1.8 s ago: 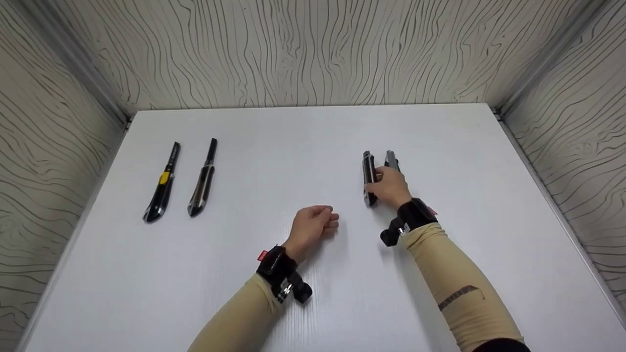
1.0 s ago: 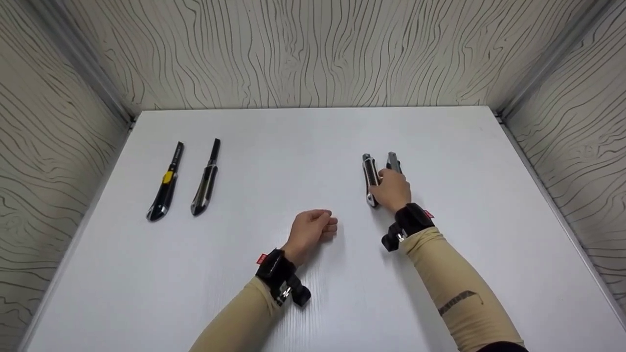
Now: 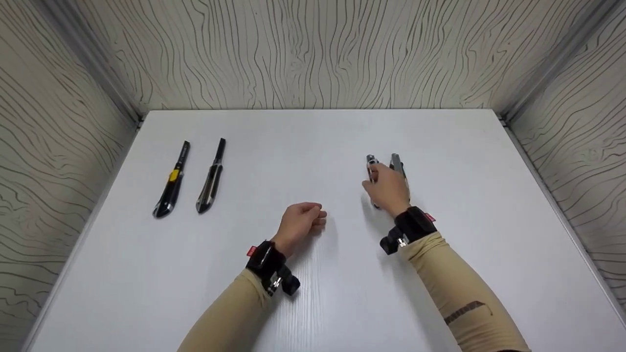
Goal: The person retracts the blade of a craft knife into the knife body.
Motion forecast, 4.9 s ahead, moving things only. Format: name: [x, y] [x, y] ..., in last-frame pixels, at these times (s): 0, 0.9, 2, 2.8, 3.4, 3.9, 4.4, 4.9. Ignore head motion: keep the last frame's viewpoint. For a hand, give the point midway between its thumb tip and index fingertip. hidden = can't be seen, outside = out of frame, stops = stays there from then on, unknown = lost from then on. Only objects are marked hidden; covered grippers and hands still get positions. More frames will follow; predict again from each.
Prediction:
silver and black craft knife: [210, 186] [210, 186] [213, 183] [217, 176] [255, 171] [306, 179] [333, 186] [337, 188]
left hand: [328, 216] [236, 184] [219, 208] [223, 202] [261, 195] [309, 203] [336, 209] [343, 214]
right hand: [375, 183] [314, 200] [315, 203] [317, 205] [322, 202] [335, 190] [342, 184] [344, 184]

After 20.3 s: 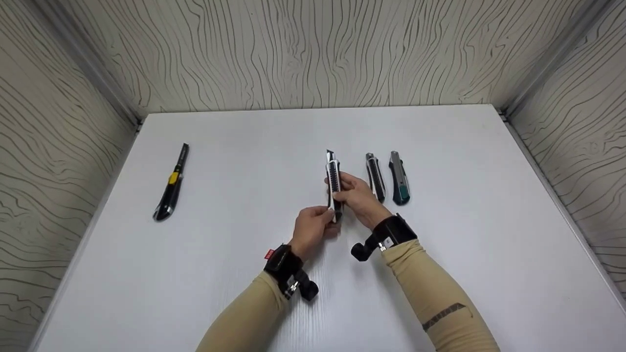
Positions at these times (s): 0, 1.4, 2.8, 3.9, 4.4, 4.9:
silver and black craft knife: [334, 189] [334, 184] [334, 183] [347, 178] stops
left hand: [344, 222] [344, 221] [343, 220] [354, 218] [338, 209] [334, 209]
right hand: [340, 192] [342, 192] [342, 195] [353, 193] [360, 190] [360, 190]

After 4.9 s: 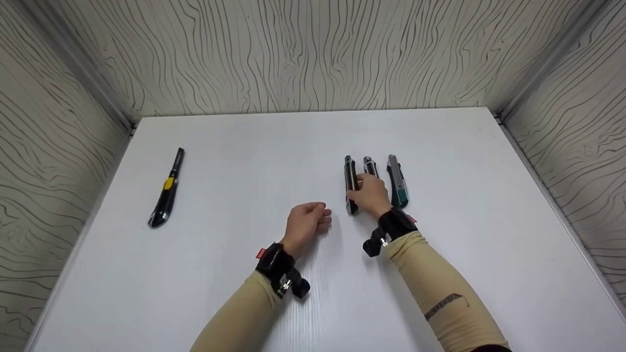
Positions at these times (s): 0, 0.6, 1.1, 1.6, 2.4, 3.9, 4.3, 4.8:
black and yellow craft knife: [166, 195] [166, 195] [166, 195] [166, 195] [166, 193] [184, 184] [230, 180] [266, 180]
left hand: [332, 214] [328, 216] [322, 215] [294, 205] [174, 205] [192, 212] [236, 206] [272, 206]
right hand: [359, 194] [361, 200] [363, 198] [346, 190] [301, 212] [305, 211] [311, 209] [316, 203]

